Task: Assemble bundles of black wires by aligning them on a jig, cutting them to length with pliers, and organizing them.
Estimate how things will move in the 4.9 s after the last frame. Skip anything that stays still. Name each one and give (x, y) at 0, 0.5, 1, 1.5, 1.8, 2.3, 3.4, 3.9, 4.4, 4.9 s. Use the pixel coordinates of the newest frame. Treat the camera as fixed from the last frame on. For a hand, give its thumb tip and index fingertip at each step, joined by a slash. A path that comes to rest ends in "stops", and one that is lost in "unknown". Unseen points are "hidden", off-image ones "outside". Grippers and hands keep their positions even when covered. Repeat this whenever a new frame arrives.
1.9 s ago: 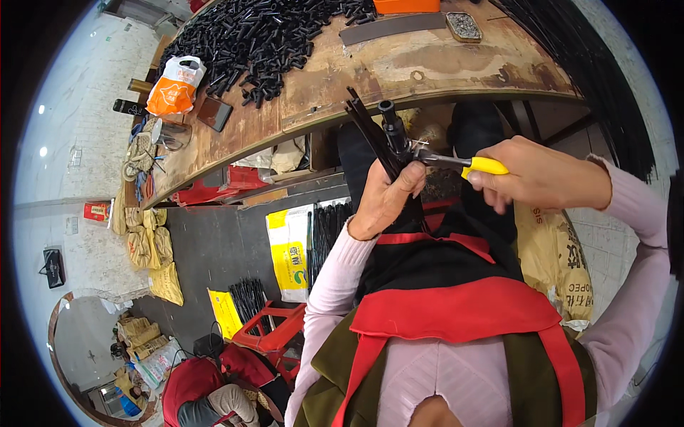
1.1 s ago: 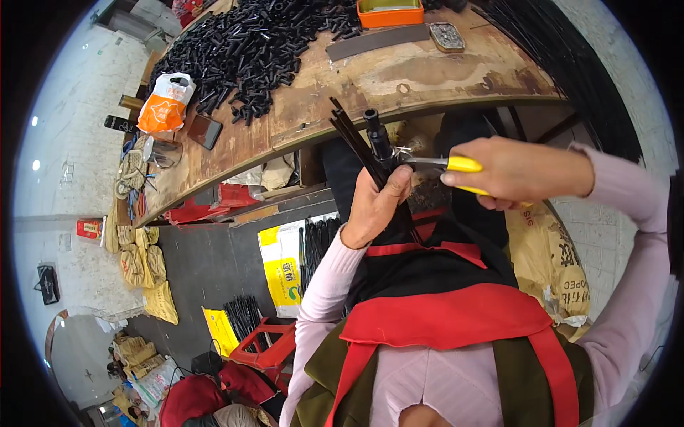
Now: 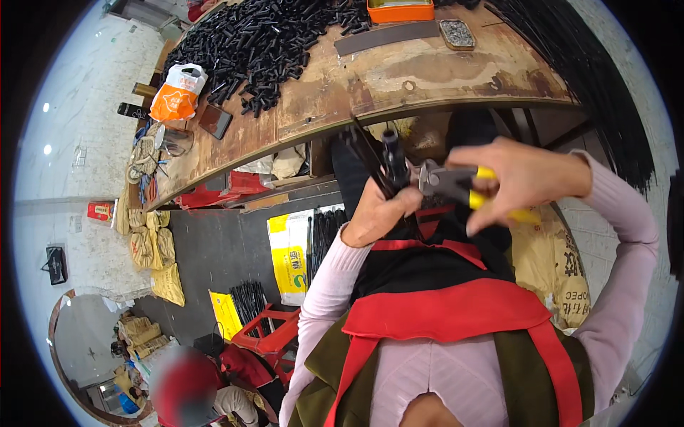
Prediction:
yellow-handled pliers: (470, 187) (465, 183) (473, 206) (463, 198) (459, 185) (456, 184) (465, 37) (464, 30) (454, 36) (448, 117)
bundle of black wire ribs: (390, 187) (388, 172) (393, 182) (388, 173) (382, 174) (386, 171) (412, 141) (403, 148) (378, 173) (386, 174)
left hand: (418, 189)/(414, 189) (419, 171)/(419, 141) (429, 195)/(436, 165) (424, 182)/(432, 160) (423, 182)/(430, 163) (421, 180)/(417, 165) (420, 124)/(426, 124) (416, 132)/(423, 130) (359, 140)/(394, 120) (370, 155)/(408, 125)
right hand: (478, 221)/(454, 192) (472, 215)/(464, 189) (478, 235)/(463, 211) (472, 238)/(459, 221) (464, 205)/(465, 199) (454, 191)/(448, 204) (475, 44)/(472, 40) (467, 43)/(472, 37) (439, 49)/(441, 52) (420, 143)/(412, 144)

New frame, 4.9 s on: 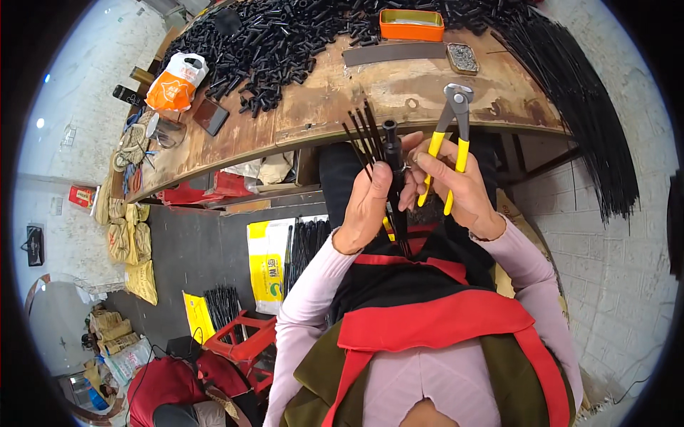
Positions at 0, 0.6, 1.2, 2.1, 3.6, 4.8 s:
yellow-handled pliers: (452, 135) (467, 167) (471, 171) (472, 174) (465, 190) (489, 97)
bundle of black wire ribs: (389, 184) (400, 184) (404, 187) (396, 186) (397, 179) (314, 169)
left hand: (377, 163)/(412, 138) (391, 165)/(423, 149) (401, 171)/(432, 156) (401, 172)/(422, 150) (392, 156)/(427, 169) (232, 124)/(268, 111)
right hand: (423, 156)/(414, 157) (434, 176)/(435, 169) (437, 179)/(439, 169) (432, 183)/(437, 169) (465, 200)/(461, 193) (487, 109)/(487, 92)

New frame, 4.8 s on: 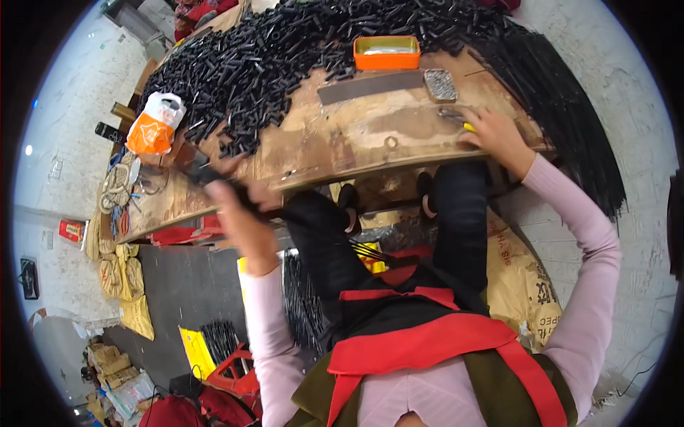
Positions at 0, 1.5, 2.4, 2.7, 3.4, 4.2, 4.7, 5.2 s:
bundle of black wire ribs: (294, 222) (423, 253) (416, 255) (411, 221) (401, 207) (430, 231) (432, 246) (428, 236)
black plastic cap: hidden hidden hidden hidden hidden (457, 173) (466, 192) (452, 179)
left hand: (207, 184)/(242, 165) (425, 236)/(419, 225) (427, 242)/(425, 233) (423, 206)/(430, 195) (407, 203)/(408, 194) (450, 207)/(455, 186) (451, 220)/(458, 201) (447, 210)/(451, 193)
right hand: (465, 135)/(464, 116) (430, 242)/(435, 228) (442, 229)/(448, 214) (445, 190)/(450, 177) (426, 53)/(427, 46) (460, 165)/(444, 167) (471, 186)/(455, 189) (463, 180)/(455, 170)

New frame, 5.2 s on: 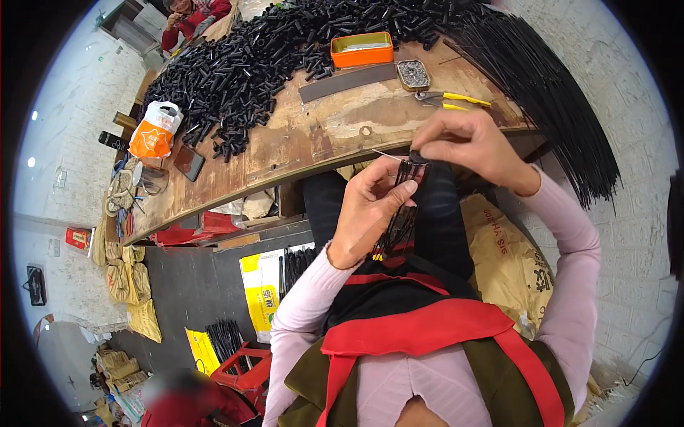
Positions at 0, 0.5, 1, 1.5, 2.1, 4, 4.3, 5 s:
yellow-handled pliers: (449, 101) (449, 101) (449, 101) (449, 101) (449, 101) (411, 195) (406, 220) (404, 221)
bundle of black wire ribs: (400, 213) (431, 209) (436, 189) (388, 202) (368, 197) (350, 246) (351, 258) (358, 256)
black plastic cap: (418, 157) (461, 165) (450, 147) (374, 145) (347, 129) (325, 212) (320, 227) (334, 227)
left hand: (416, 187)/(420, 172) (443, 180)/(446, 177) (437, 168)/(427, 152) (398, 169)/(368, 132) (347, 137)/(355, 118) (347, 208)/(337, 199) (344, 230)/(344, 203) (359, 233)/(355, 196)
right hand: (428, 157)/(421, 148) (461, 179)/(461, 157) (449, 160)/(453, 139) (395, 192)/(393, 186) (364, 185)/(365, 178) (412, 207)/(392, 168) (421, 217)/(380, 184) (420, 215)/(382, 188)

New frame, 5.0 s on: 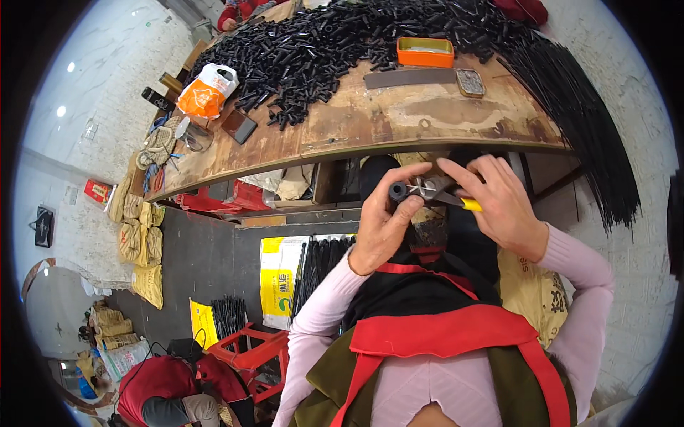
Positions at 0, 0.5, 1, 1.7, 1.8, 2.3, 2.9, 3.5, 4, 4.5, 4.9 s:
yellow-handled pliers: (460, 199) (483, 217) (485, 194) (484, 217) (476, 200) (473, 193) (472, 193) (477, 179) (466, 81) (487, 60) (485, 56)
bundle of black wire ribs: (417, 222) (429, 229) (428, 221) (433, 211) (432, 205) (428, 207) (426, 205) (424, 198) (434, 168) (443, 203) (432, 216)
black plastic cap: (399, 191) (419, 208) (416, 197) (422, 192) (417, 181) (413, 184) (417, 178) (405, 176) (430, 151) (454, 182) (439, 190)
left hand: (424, 198)/(421, 167) (444, 226)/(450, 196) (446, 210)/(445, 183) (442, 206)/(449, 181) (439, 197)/(445, 178) (440, 194)/(438, 178) (439, 192)/(432, 185) (426, 184)/(429, 170) (429, 147)/(446, 161) (453, 184)/(467, 186) (438, 194)/(457, 195)
right hand: (473, 197)/(448, 163) (484, 245)/(485, 202) (493, 220)/(491, 185) (488, 245)/(478, 230) (483, 226)/(482, 201) (490, 219)/(480, 196) (479, 203)/(480, 206) (484, 188)/(488, 180) (481, 86)/(477, 82) (474, 72)/(477, 76) (471, 69)/(470, 71)

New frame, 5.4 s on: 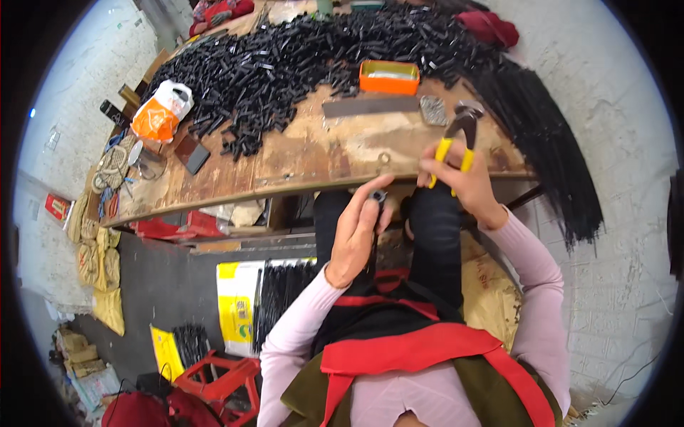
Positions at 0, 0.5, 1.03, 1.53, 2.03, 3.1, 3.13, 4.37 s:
yellow-handled pliers: (457, 145) (474, 187) (482, 222) (482, 220) (474, 223) (450, 240) (450, 240) (481, 150)
bundle of black wire ribs: (375, 235) (390, 245) (410, 250) (408, 251) (404, 252) (399, 250) (400, 250) hidden
black plastic cap: (378, 196) (393, 211) (418, 219) (420, 220) (415, 218) (404, 209) (404, 210) hidden
left hand: (375, 202)/(390, 185) (388, 210)/(411, 199) (414, 217)/(435, 200) (413, 219)/(436, 199) (410, 216)/(433, 193) (392, 204)/(416, 216) (393, 205)/(416, 217) unknown
right hand: (425, 164)/(422, 160) (434, 200)/(438, 194) (432, 229)/(450, 212) (432, 230)/(452, 208) (431, 229)/(439, 209) (448, 247)/(435, 236) (449, 247)/(437, 241) (476, 157)/(486, 153)

